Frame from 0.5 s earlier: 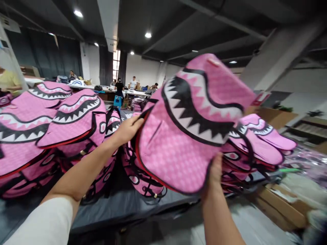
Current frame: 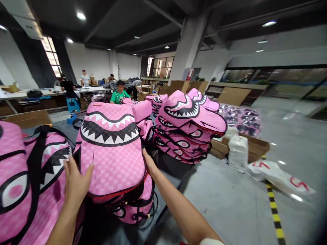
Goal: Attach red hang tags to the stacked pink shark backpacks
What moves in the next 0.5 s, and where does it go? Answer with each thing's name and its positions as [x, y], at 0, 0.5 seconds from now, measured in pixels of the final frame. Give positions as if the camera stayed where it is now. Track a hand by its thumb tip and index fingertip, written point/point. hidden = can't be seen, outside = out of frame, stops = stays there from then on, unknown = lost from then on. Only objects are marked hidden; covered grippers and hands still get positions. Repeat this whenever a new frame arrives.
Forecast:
pink shark backpack: [111, 150] [133, 139]
left hand: [92, 163]/[68, 157] [162, 162]/[152, 156]
right hand: [143, 150]/[136, 151] [192, 174]/[187, 177]

